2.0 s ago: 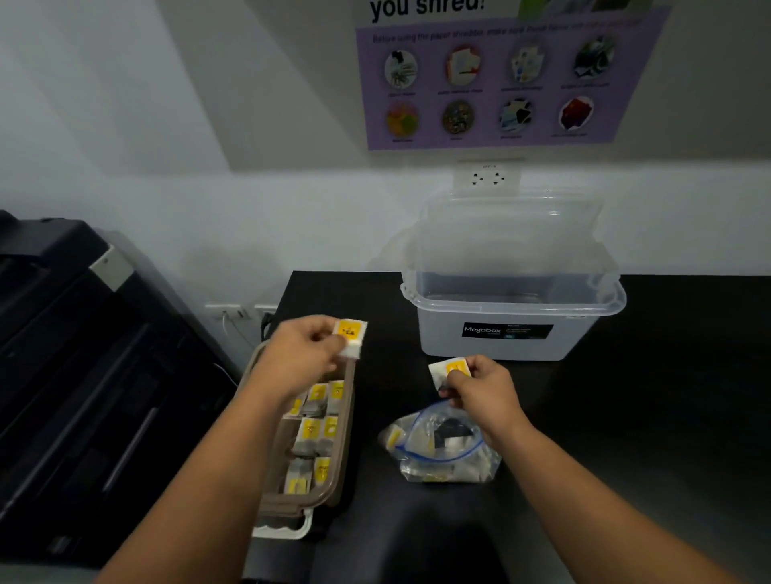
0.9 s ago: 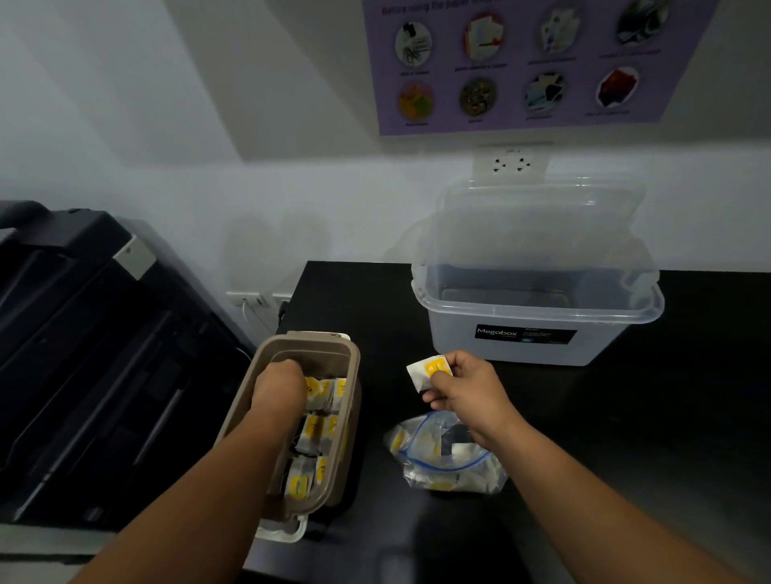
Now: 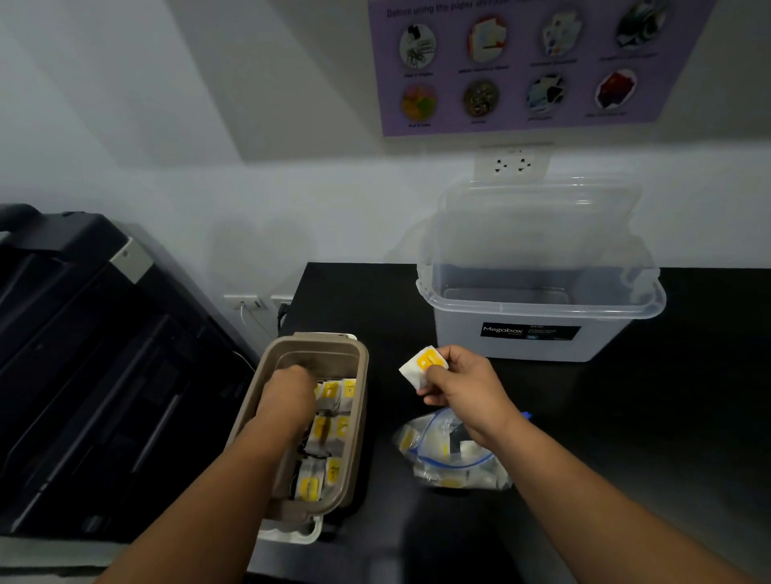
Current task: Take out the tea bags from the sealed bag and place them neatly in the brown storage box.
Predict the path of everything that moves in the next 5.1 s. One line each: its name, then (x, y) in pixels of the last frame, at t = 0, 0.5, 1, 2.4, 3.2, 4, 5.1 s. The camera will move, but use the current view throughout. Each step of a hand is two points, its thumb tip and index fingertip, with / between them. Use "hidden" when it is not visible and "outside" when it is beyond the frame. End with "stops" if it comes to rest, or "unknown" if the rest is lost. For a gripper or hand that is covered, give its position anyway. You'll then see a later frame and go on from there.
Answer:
clear zip bag with blue seal: (454, 453) (454, 453) (454, 453) (454, 453) (466, 464) (475, 452) (453, 450)
tea bag with yellow tag: (423, 367) (323, 367) (302, 356) hidden (328, 395) stops
left hand: (299, 406)/(308, 397) (307, 356)/(307, 340) (274, 362)/(276, 360) (249, 362)/(250, 356) (458, 426)/(461, 420) (473, 463)/(456, 445) (412, 359)/(413, 358)
right hand: (425, 375)/(420, 366) (311, 365)/(305, 365) (292, 352)/(285, 351) (312, 379)/(299, 374) (481, 425)/(470, 428) (498, 464)/(496, 448) (468, 381)/(467, 379)

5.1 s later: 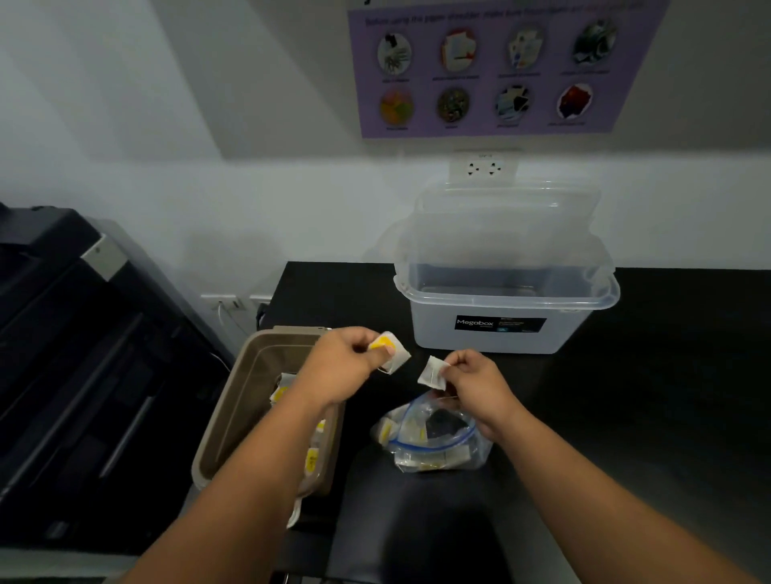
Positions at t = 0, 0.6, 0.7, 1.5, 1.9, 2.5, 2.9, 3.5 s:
tea bag with yellow tag: (389, 352) (278, 346) (282, 357) (293, 375) (297, 378) (296, 380) (291, 383) (283, 387)
tea bag with yellow tag: (434, 373) (389, 351) (385, 350) (376, 361) (377, 369) (378, 370) (369, 369) (310, 343)
left hand: (389, 347)/(390, 346) (279, 355)/(282, 346) (281, 364)/(279, 355) (275, 380)/(278, 380) (276, 382)/(281, 389) (276, 396)/(286, 399) (279, 390)/(285, 389) (285, 348)/(290, 343)
right hand: (442, 370)/(441, 368) (393, 346)/(388, 340) (389, 345)/(384, 339) (382, 352)/(377, 346) (383, 358)/(378, 353) (383, 361)/(378, 356) (372, 362)/(370, 353) (307, 344)/(303, 350)

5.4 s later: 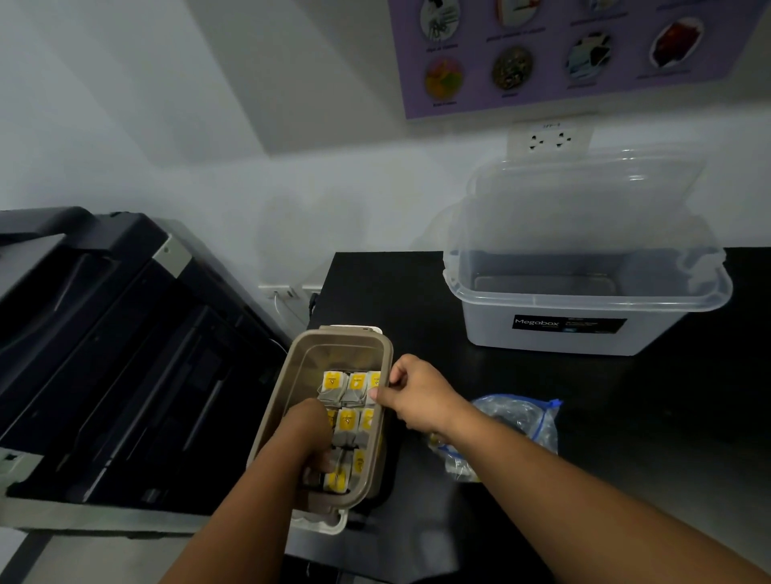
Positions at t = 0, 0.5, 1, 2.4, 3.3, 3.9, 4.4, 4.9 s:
clear zip bag with blue seal: (506, 434) (506, 434) (504, 453) (482, 462) stops
tea bag with yellow tag: hidden hidden hidden (459, 408) hidden hidden (333, 384) (333, 384)
tea bag with yellow tag: hidden hidden hidden (501, 404) (410, 384) (393, 380) (320, 362) (321, 403)
right hand: (368, 391)/(387, 384) (472, 387)/(466, 382) (523, 457)/(525, 444) (505, 398)/(498, 392) (414, 377)/(408, 369) (396, 379)/(393, 367) (319, 365)/(322, 362) (326, 404)/(336, 401)

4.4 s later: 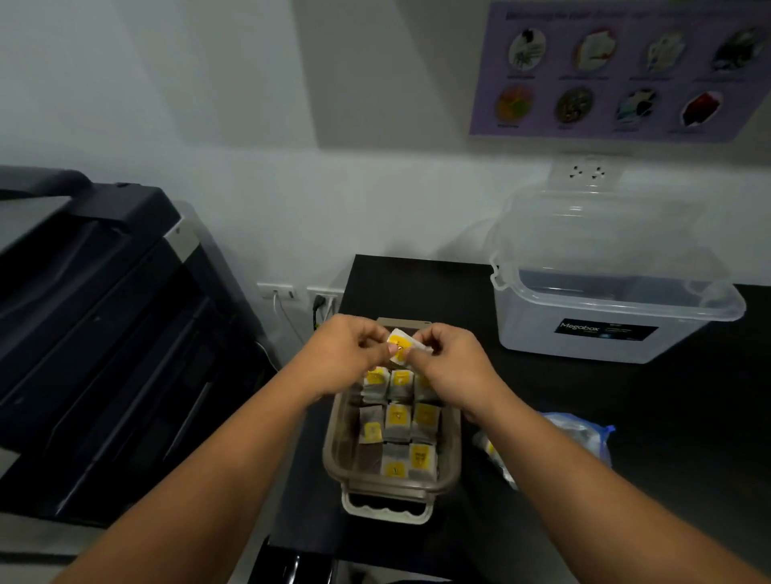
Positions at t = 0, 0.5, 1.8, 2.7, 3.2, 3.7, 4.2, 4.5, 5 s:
tea bag with yellow tag: (405, 348) (374, 396) (368, 415) stops
tea bag with yellow tag: hidden hidden hidden hidden hidden (546, 435) (565, 396) (544, 364) (455, 365)
left hand: (397, 347)/(397, 348) (356, 362)/(351, 357) (387, 320)/(386, 312) (517, 440)/(508, 421) (518, 431)/(524, 431) (521, 422)/(519, 421) (563, 401)/(554, 387) (542, 384)/(551, 366) (458, 355)/(457, 354)
right hand: (405, 351)/(406, 348) (383, 397)/(389, 395) (407, 349)/(395, 346) (537, 450)/(531, 445) (532, 450)/(533, 444) (557, 442)/(567, 433) (564, 393)/(565, 381) (542, 361)/(550, 351) (458, 357)/(449, 348)

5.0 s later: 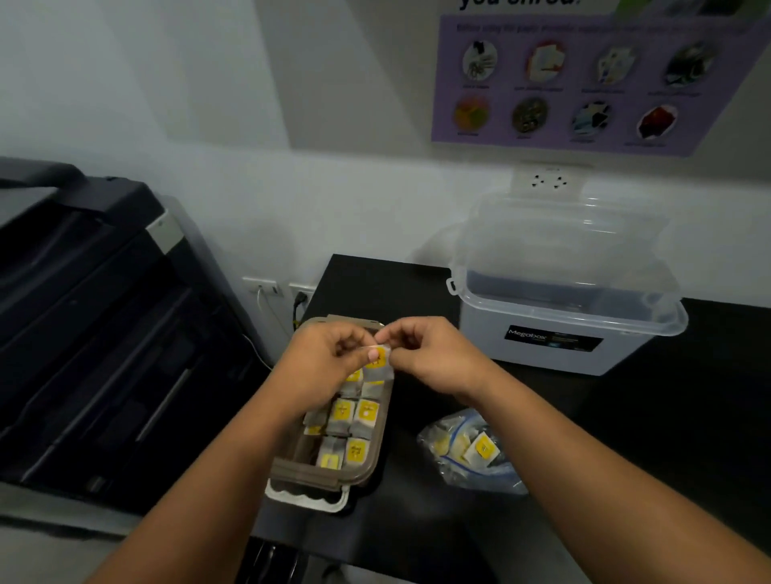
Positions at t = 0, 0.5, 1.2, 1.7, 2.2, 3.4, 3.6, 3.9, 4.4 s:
tea bag with yellow tag: (377, 362) (305, 412) (303, 449) (307, 444) (307, 444) (307, 444) (307, 444) (307, 444) hidden
tea bag with yellow tag: (482, 450) (482, 450) (482, 450) (482, 450) (482, 450) (485, 395) (453, 358) (380, 347) (307, 442)
left hand: (379, 352)/(378, 352) (295, 366)/(292, 360) (287, 373)/(284, 362) (320, 342)/(320, 335) (477, 411)/(480, 404) (481, 388)/(480, 389) (445, 353)/(446, 356) (361, 344)/(361, 351) (287, 370)/(286, 356)
right hand: (382, 355)/(374, 345) (318, 408)/(310, 402) (318, 437)/(321, 433) (342, 357)/(332, 351) (489, 403)/(478, 406) (490, 395)/(489, 386) (460, 373)/(459, 367) (392, 344)/(387, 332) (315, 421)/(311, 413)

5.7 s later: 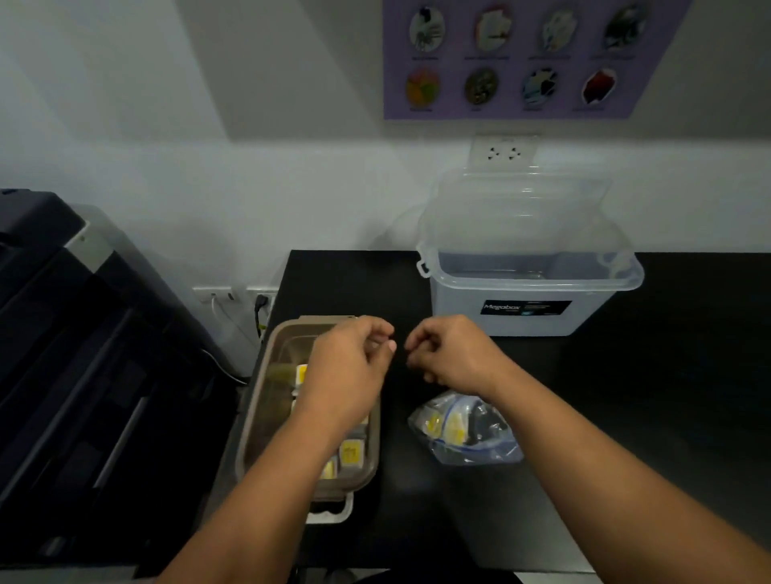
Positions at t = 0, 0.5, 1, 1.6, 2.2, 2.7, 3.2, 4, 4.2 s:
clear zip bag with blue seal: (467, 430) (491, 417) (485, 416) (495, 427) (491, 422) stops
tea bag with yellow tag: hidden hidden hidden (514, 399) (513, 403) (506, 403) (515, 397) (513, 360) (476, 345)
tea bag with yellow tag: hidden hidden hidden (477, 420) (478, 414) (483, 419) (494, 418) (506, 355) (445, 319)
left hand: (389, 342)/(392, 331) (458, 424)/(451, 412) (444, 432)/(425, 414) (470, 411)/(476, 402) (456, 420)/(478, 388) (480, 411)/(478, 403) (492, 418)/(492, 400) (499, 352)/(497, 351) (442, 313)/(446, 303)
right hand: (411, 359)/(408, 355) (465, 441)/(469, 427) (474, 431)/(473, 434) (519, 401)/(513, 389) (521, 406)/(506, 388) (518, 407)/(501, 387) (517, 394)/(511, 387) (506, 362)/(502, 358) (479, 332)/(474, 330)

